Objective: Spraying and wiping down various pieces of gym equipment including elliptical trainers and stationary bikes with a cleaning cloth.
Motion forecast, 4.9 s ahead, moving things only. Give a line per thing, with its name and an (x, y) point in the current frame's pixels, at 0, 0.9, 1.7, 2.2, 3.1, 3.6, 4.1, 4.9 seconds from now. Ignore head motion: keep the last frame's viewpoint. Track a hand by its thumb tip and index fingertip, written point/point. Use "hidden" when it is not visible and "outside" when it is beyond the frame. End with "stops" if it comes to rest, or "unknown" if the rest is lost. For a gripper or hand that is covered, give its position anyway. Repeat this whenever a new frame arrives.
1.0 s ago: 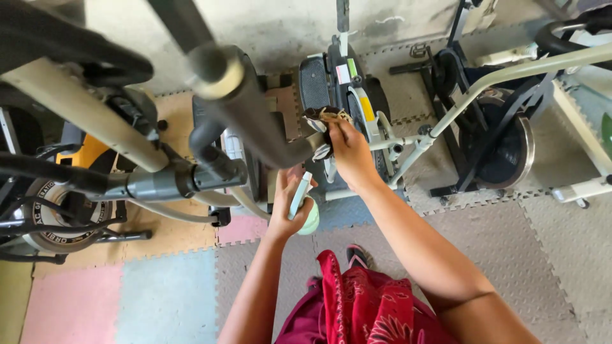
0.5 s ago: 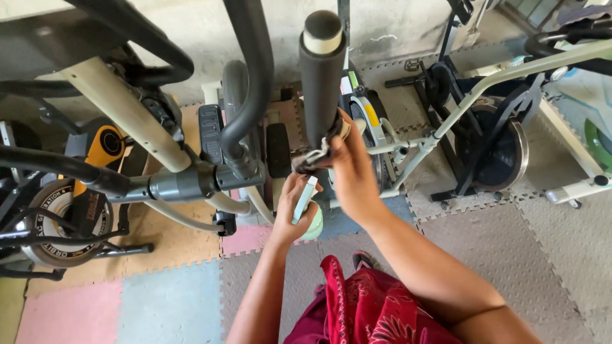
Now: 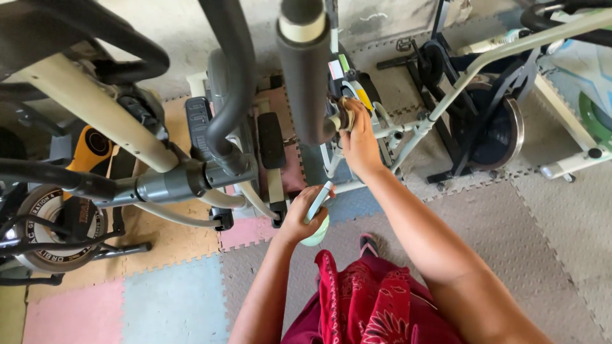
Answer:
pale green spray bottle: (317, 214) (427, 133) (445, 109) (429, 118) (486, 84) (437, 109) (398, 132) (393, 155)
dark patterned cleaning cloth: (343, 117) (453, 94) (546, 42) (463, 82) outside (511, 62) (445, 117) (398, 132)
left hand: (322, 210)/(332, 187) (438, 128)/(442, 121) (454, 108)/(460, 101) (437, 121)/(443, 111) (495, 87)/(504, 79) (443, 110)/(448, 101) (404, 136)/(404, 122) (399, 157)/(398, 147)
right hand: (338, 128)/(347, 103) (469, 100)/(459, 88) (509, 60)/(514, 44) (458, 97)/(463, 93) outside (481, 66)/(483, 64) (442, 122)/(446, 121) (407, 131)/(399, 136)

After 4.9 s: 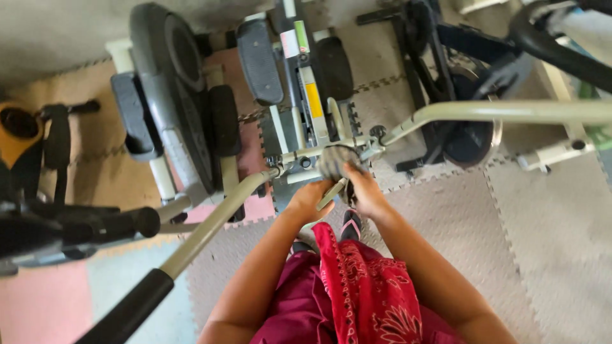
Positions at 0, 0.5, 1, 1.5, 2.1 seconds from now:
pale green spray bottle: (326, 200) (307, 189) (298, 144) (289, 120) (293, 119)
dark patterned cleaning cloth: (338, 164) (350, 160) (341, 135) (330, 110) hidden
left hand: (331, 204)/(333, 189) (314, 192)/(317, 177) (304, 137)/(304, 123) (293, 118)/(288, 103) (296, 120)/(293, 108)
right hand: (347, 166)/(341, 166) (352, 160)/(345, 158) (330, 145)/(334, 133) (328, 111)/(334, 108) (345, 130)/(337, 132)

